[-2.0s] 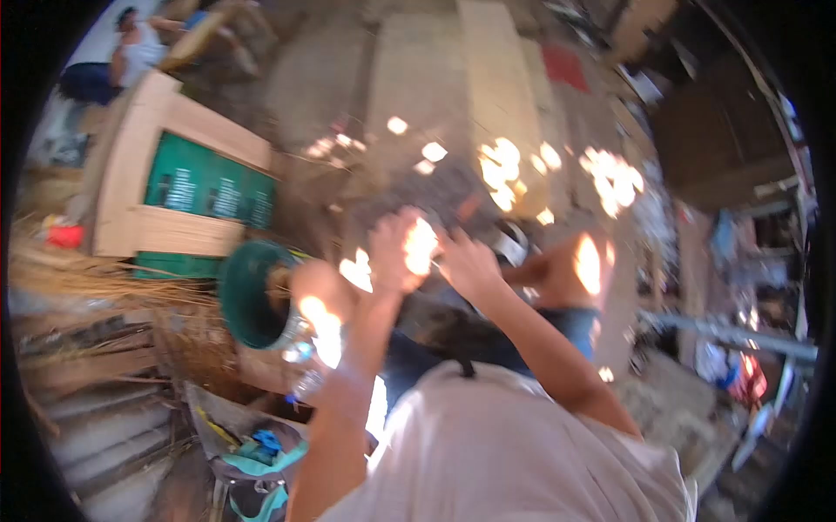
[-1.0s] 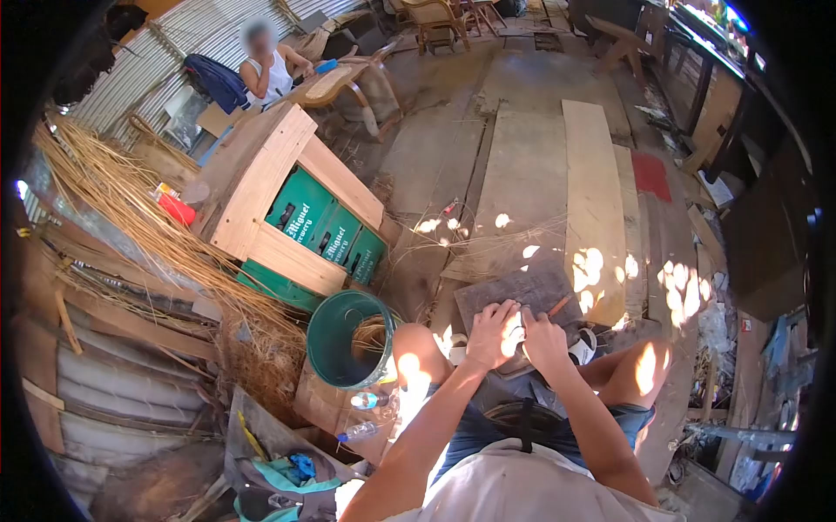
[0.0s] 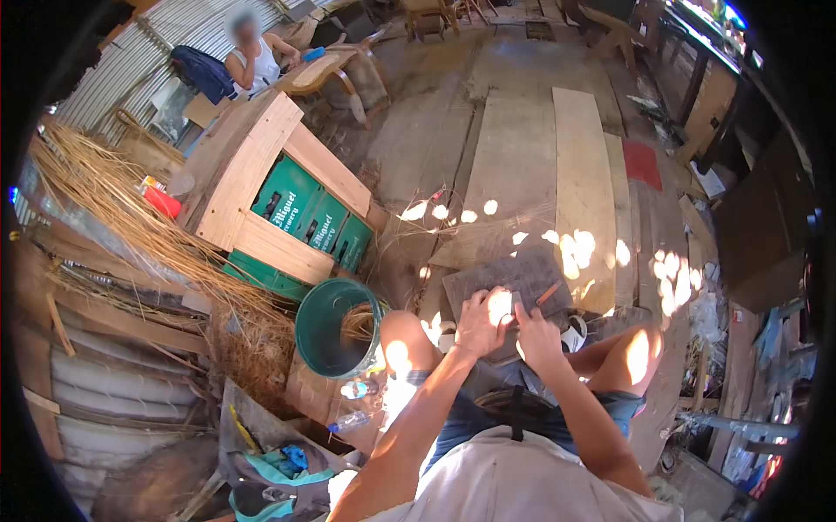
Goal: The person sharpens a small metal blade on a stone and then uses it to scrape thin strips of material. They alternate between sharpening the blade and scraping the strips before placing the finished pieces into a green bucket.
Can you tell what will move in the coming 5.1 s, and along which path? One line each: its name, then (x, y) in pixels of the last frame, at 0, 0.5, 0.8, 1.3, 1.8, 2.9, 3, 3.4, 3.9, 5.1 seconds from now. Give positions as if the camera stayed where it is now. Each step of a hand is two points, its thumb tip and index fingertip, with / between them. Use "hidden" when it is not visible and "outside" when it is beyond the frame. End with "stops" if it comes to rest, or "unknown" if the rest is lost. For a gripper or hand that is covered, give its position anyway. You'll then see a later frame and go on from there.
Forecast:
small flat steel blade: hidden (543, 305) (550, 333) (545, 350) (499, 392) (497, 380) (499, 369) (502, 364) (503, 357) (508, 350)
left hand: (505, 322)/(506, 293) (505, 295)/(494, 277) (545, 338)/(549, 327) (498, 313)/(516, 320) (499, 359)/(501, 346) (451, 354)/(484, 331) (475, 369)/(490, 340) (491, 377)/(468, 320) (485, 367)/(470, 314) (508, 355)/(494, 319)
right hand: (522, 333)/(521, 309) (552, 315)/(542, 314) (550, 343)/(544, 346) (556, 366)/(545, 366) (512, 399)/(505, 402) (501, 389)/(496, 383) (503, 385)/(499, 379) (508, 384)/(501, 375) (509, 378)/(501, 370) (517, 361)/(500, 359)

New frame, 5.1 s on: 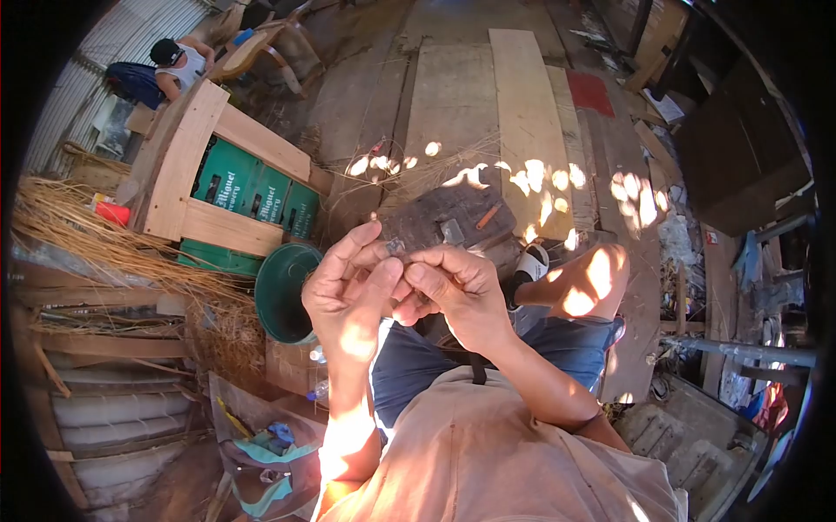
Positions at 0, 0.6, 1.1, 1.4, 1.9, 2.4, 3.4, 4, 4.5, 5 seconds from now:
small flat steel blade: (398, 256) (397, 264) (452, 242) hidden hidden hidden (409, 290) (387, 303) (385, 288) (379, 300)
left hand: (394, 259)/(373, 223) (367, 244)/(373, 226) (449, 250)/(440, 217) (445, 245)/(439, 218) (442, 244)/(437, 219) (443, 245)/(437, 221) (390, 263)/(409, 281) (332, 277)/(363, 264) (369, 274)/(370, 259) (347, 259)/(369, 262)
right hand: (414, 268)/(397, 269) (409, 277)/(398, 277) (464, 255)/(461, 240) (460, 256)/(455, 236) (464, 260)/(456, 230) (467, 264)/(459, 237) (418, 304)/(416, 301) (410, 306)/(401, 300) (400, 287)/(384, 277) (387, 308)/(373, 299)

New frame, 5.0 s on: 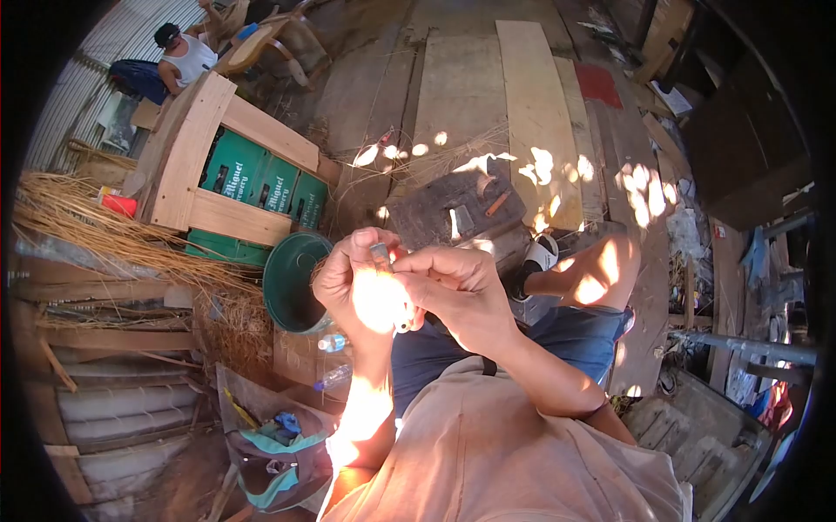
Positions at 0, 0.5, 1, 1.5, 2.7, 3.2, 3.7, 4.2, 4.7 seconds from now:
small flat steel blade: (391, 278) (381, 285) (374, 296) (377, 295) hidden hidden hidden hidden hidden
left hand: (359, 236)/(380, 240) (350, 248)/(383, 254) (351, 251)/(376, 254) (346, 258)/(377, 256) (453, 231)/(447, 203) (451, 230)/(444, 203) (453, 229)/(446, 201) (456, 232)/(450, 205) (458, 233)/(455, 205)
right hand: (400, 285)/(385, 277) (396, 291)/(382, 285) (379, 298)/(369, 294) (385, 295)/(372, 290) (467, 237)/(465, 219) (462, 233)/(456, 208) (470, 244)/(466, 218) (473, 246)/(471, 225) (472, 236)/(472, 218)

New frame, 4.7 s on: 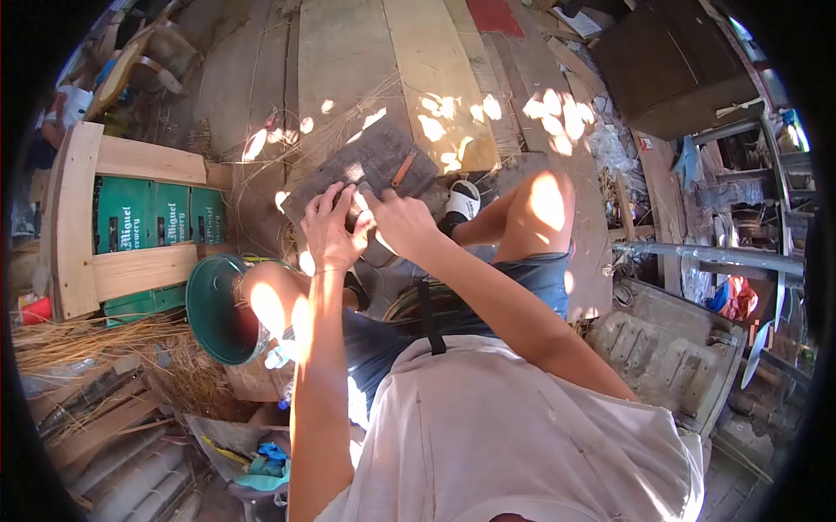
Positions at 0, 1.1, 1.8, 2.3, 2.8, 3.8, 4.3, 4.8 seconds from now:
small flat steel blade: hidden (374, 238) (363, 303) (330, 329) (322, 340) (313, 325) (375, 243) hidden
left hand: (366, 219)/(354, 187) (353, 219)/(374, 226) (289, 242)/(317, 234) (281, 283)/(320, 272) (278, 311)/(309, 279) (252, 338)/(289, 292) (315, 249)/(291, 227) (356, 215)/(337, 186)
right hand: (382, 218)/(377, 197) (387, 244)/(381, 249) (374, 298)/(367, 307) (336, 328)/(336, 341) (326, 348)/(327, 352) (330, 334)/(331, 335) (382, 244)/(382, 246) (375, 209)/(366, 190)

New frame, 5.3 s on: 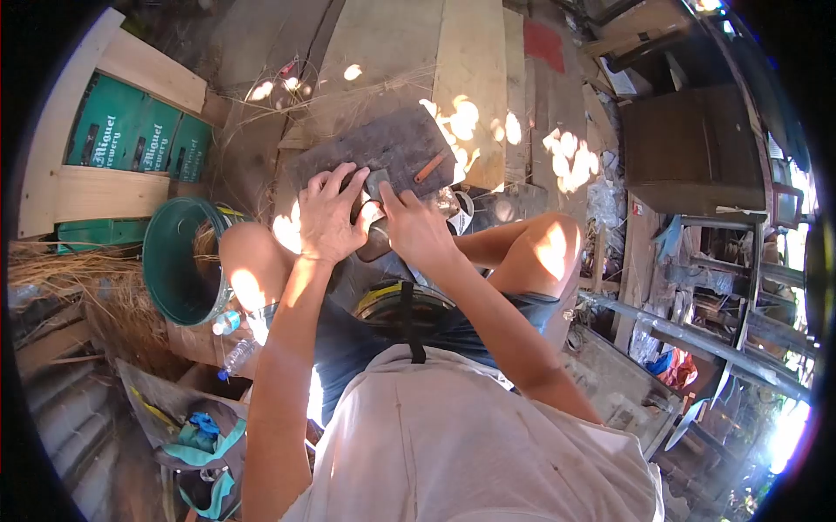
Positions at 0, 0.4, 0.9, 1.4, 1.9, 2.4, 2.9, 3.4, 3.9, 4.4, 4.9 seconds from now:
small flat steel blade: hidden hidden hidden (486, 233) (483, 192) hidden hidden hidden hidden (418, 233) (435, 221)
rusty orange flat blade: (431, 166) (431, 166) (431, 166) (434, 148) (433, 170) (358, 196) (249, 220) (193, 237) (163, 249) (400, 226) (406, 251)
left hand: (372, 208)/(366, 171) (373, 212)/(368, 175) (382, 195)/(370, 156) (454, 178)/(461, 162) (441, 182)/(455, 174) (366, 224)/(368, 198) (183, 283)/(178, 274) (223, 270)/(222, 267) (169, 261)/(165, 259) (395, 256)/(378, 234) (371, 261)/(361, 245)
right hand: (388, 214)/(388, 184) (402, 232)/(397, 198) (468, 242)/(470, 214) (491, 241)/(483, 238) (481, 214)/(481, 205) (429, 171)/(432, 158) (537, 193)/(547, 168) (546, 185)/(548, 187) (554, 195)/(559, 184) (444, 237)/(431, 226) (446, 229)/(434, 222)

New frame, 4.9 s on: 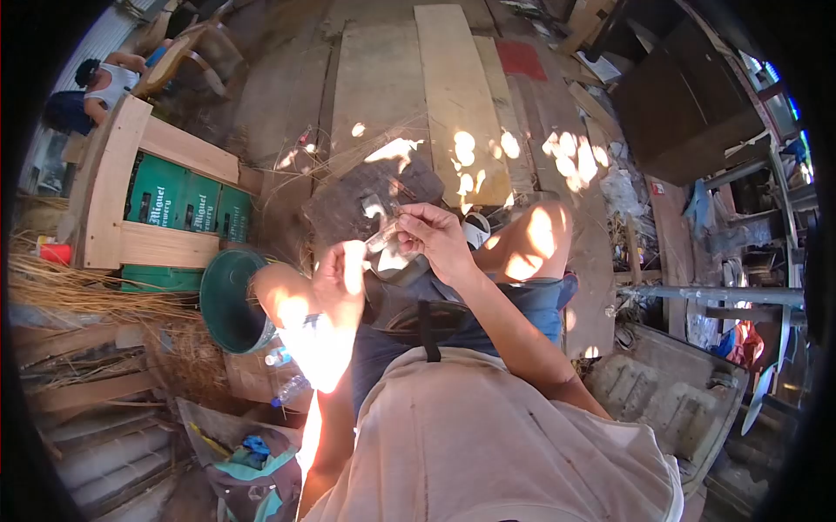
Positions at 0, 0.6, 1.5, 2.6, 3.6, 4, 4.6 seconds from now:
small flat steel blade: (396, 213) (393, 201) (389, 201) (354, 186) (168, 204) (409, 179) (397, 151)
rusty orange flat blade: (380, 239) (393, 182) (393, 182) hidden hidden hidden hidden
left hand: (358, 252)/(352, 244) (370, 223)/(353, 187) (371, 224)/(359, 198) (350, 186)/(344, 175) (167, 255)/(141, 231) (378, 222)/(359, 182) (375, 217)/(363, 192)
right hand: (405, 216)/(396, 214) (406, 203)/(402, 203) (401, 199)/(396, 201) (388, 185)/(370, 187) (212, 204)/(176, 200) (424, 180)/(418, 174) (411, 152)/(403, 146)

